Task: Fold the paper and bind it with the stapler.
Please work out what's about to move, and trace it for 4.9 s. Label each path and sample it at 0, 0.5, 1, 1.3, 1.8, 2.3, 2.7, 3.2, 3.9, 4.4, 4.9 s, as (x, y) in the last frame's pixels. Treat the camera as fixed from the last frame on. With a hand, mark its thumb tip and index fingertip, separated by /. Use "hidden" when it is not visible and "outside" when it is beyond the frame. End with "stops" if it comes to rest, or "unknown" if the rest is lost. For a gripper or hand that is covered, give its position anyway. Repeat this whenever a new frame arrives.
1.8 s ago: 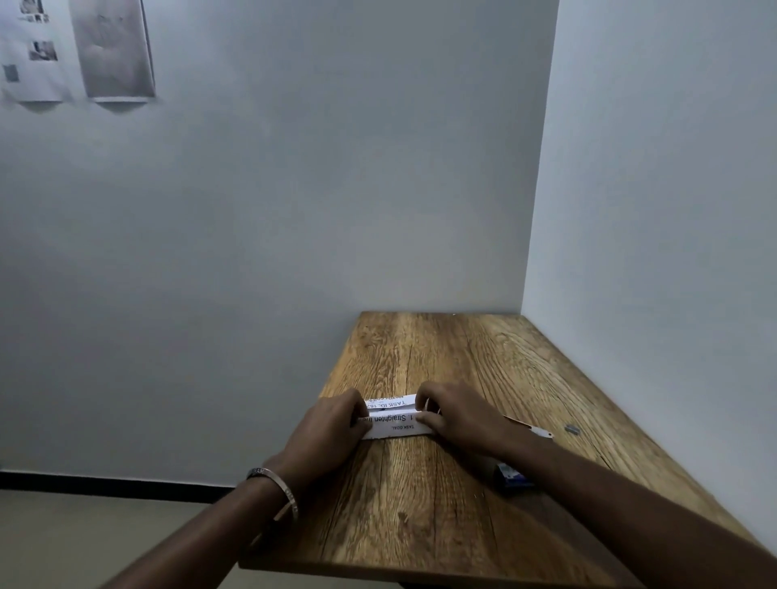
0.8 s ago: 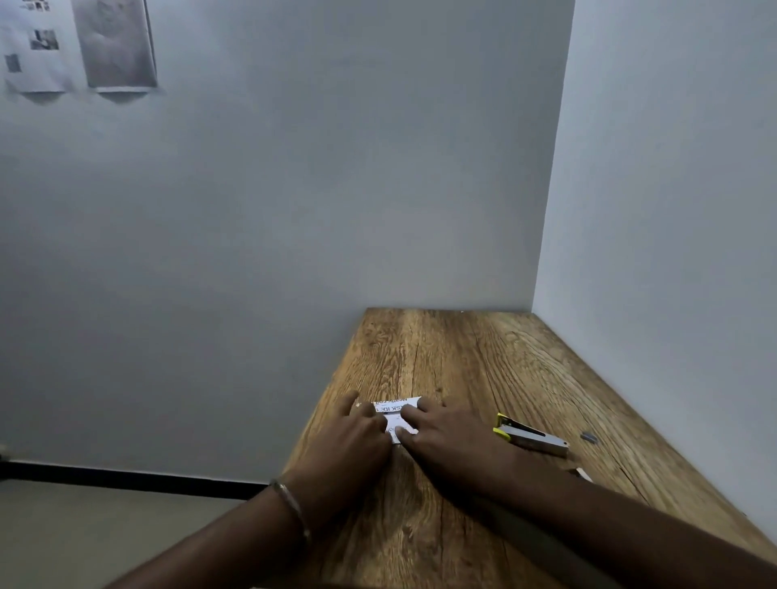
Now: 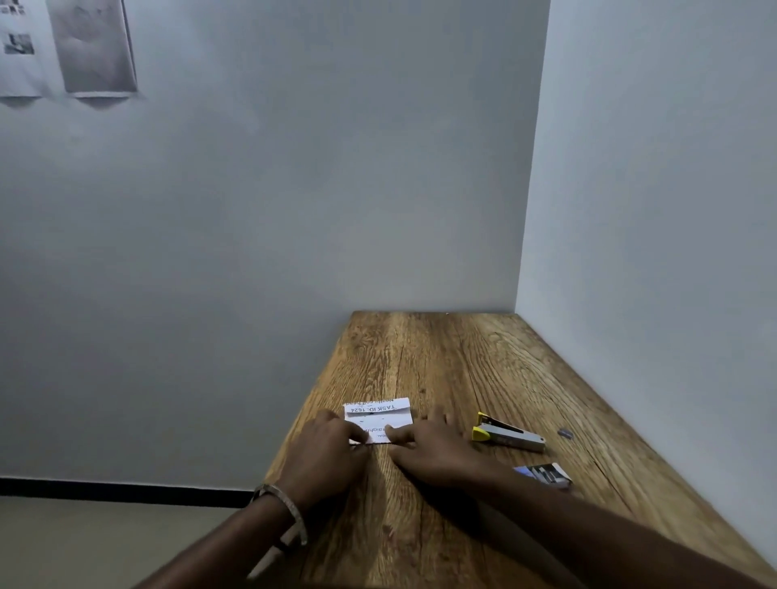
folded white paper with writing: (379, 420) (382, 421) (379, 422) (378, 422) (375, 417) (377, 414) (367, 402) (360, 394) stops
yellow and silver stapler: (509, 435) (509, 435) (509, 435) (509, 435) (509, 435) (488, 432) (439, 408) (394, 428) (391, 423) (392, 423) (410, 414)
left hand: (370, 441)/(372, 429) (373, 423)/(358, 425) (361, 422)/(344, 423) (367, 421)/(361, 430) (362, 435)/(361, 433) (363, 433)/(359, 430) (359, 425)/(355, 422) (357, 419)/(354, 415) (360, 421)/(355, 417) (360, 421)/(355, 417) (355, 417)/(350, 416)
right hand: (388, 446)/(380, 423) (389, 448)/(381, 425) (387, 448)/(382, 423) (385, 448)/(383, 424) (390, 449)/(387, 400) (473, 445)/(479, 426) (418, 378)/(419, 402) (366, 397)/(369, 424) (358, 401)/(366, 413) (364, 398)/(368, 413) (392, 392)/(390, 418)

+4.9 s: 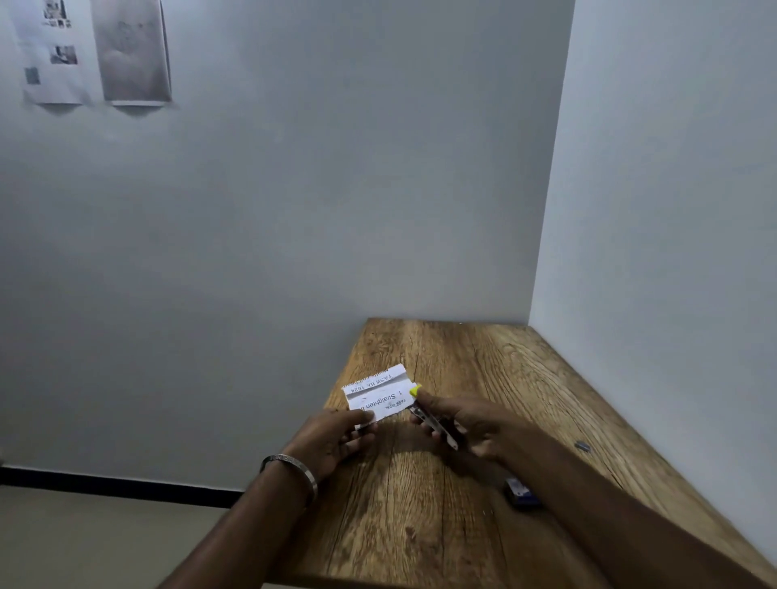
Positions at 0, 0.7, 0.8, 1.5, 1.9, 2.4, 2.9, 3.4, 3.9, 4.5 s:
folded white paper with writing: (380, 393) (390, 402) (390, 403) (392, 405) (386, 403) (388, 421) (387, 397) (387, 354) (389, 331) (388, 335)
yellow and silver stapler: (432, 419) (534, 430) (534, 435) (545, 445) stops
left hand: (376, 421)/(370, 419) (379, 426)/(377, 424) (379, 426)/(376, 424) (380, 428)/(379, 424) (375, 426)/(371, 418) (372, 426)/(370, 422) (374, 414)/(369, 421) (380, 368)/(371, 375) (382, 345)/(377, 342) (385, 356)/(374, 346)
right hand: (414, 397)/(410, 423) (528, 447)/(516, 422) (525, 452)/(516, 425) (491, 407)/(493, 387) (421, 412)/(419, 399) (410, 432)/(406, 437) (403, 427)/(411, 413) (392, 370)/(403, 362) (392, 347)/(402, 336) (396, 356)/(407, 340)

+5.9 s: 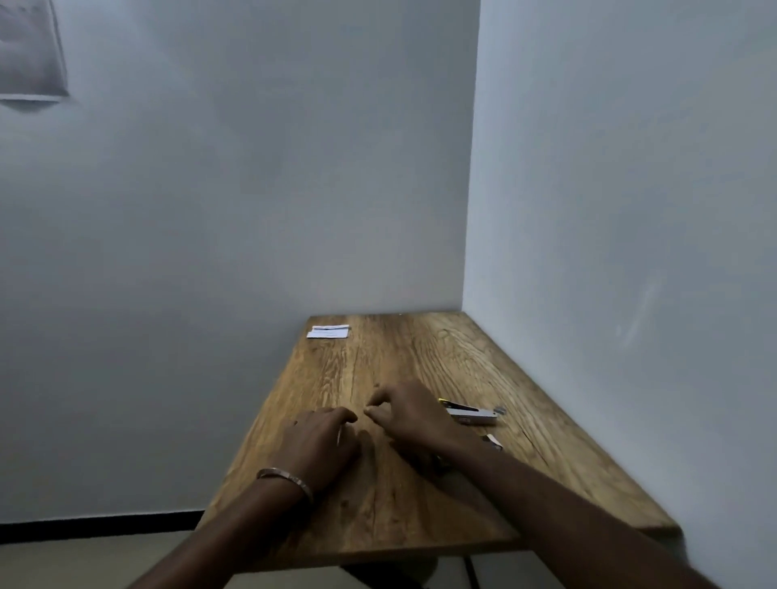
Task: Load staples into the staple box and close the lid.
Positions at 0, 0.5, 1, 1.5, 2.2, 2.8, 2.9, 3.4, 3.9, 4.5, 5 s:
yellow and silver stapler: (469, 413) (469, 413) (469, 413) (469, 413) (469, 413) (469, 413) (469, 413) (469, 413) (469, 413) (469, 413) (448, 414)
small blue staple box: (490, 442) (490, 442) (473, 438) (466, 438) (458, 441) (456, 443) (455, 443) (462, 444) (457, 446) (449, 445) (450, 450)
left hand: (359, 427)/(360, 414) (460, 432)/(449, 412) (474, 463)/(459, 424) (467, 450)/(457, 428) (466, 452)/(457, 429) (466, 453)/(457, 431) (466, 452)/(457, 432) (465, 455)/(456, 428) (451, 451)/(447, 428) (453, 454)/(446, 430) (417, 398)/(413, 404)
right hand: (365, 406)/(367, 401) (497, 406)/(501, 391) (496, 410)/(496, 406) (478, 400)/(472, 391) (470, 450)/(457, 421) (476, 444)/(471, 433) (476, 443)/(471, 433) (491, 447)/(482, 425) (479, 451)/(471, 438) (461, 453)/(446, 403) (463, 417)/(454, 403)

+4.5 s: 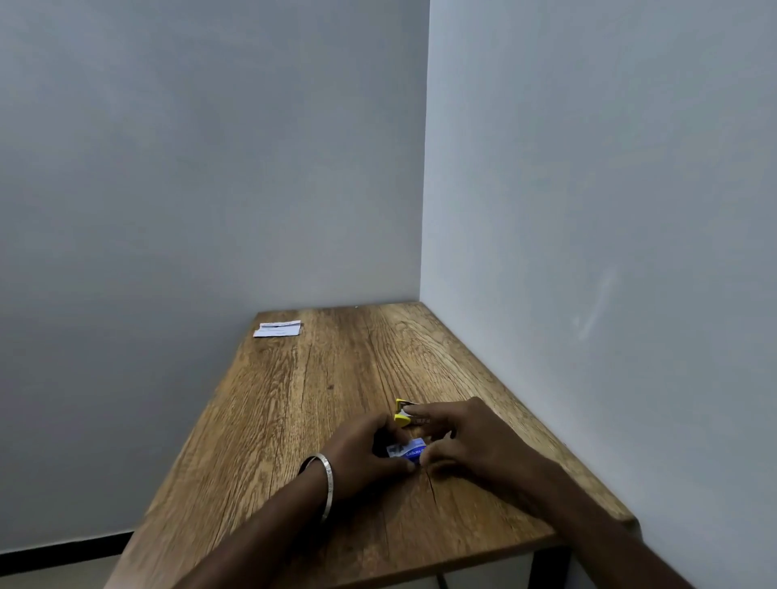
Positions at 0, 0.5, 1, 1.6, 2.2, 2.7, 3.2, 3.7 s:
yellow and silver stapler: (409, 414) (406, 418) (394, 421) (394, 421) (388, 423) (391, 418) (392, 374) (388, 337)
small blue staple box: (408, 451) (408, 454) (405, 450) (395, 418) (389, 412) (391, 409) (391, 376) (389, 343)
left hand: (412, 462)/(404, 435) (372, 404)/(367, 411) (410, 462)/(396, 436) (391, 425)/(384, 403) (384, 420)/(373, 381) (382, 420)/(386, 398) (384, 380)/(386, 367) (382, 344)/(384, 335)
right hand: (420, 460)/(404, 406) (422, 418)/(412, 403) (420, 447)/(412, 426) (407, 423)/(404, 409) (403, 422)/(395, 387) (402, 415)/(397, 397) (400, 380)/(395, 370) (397, 343)/(392, 335)

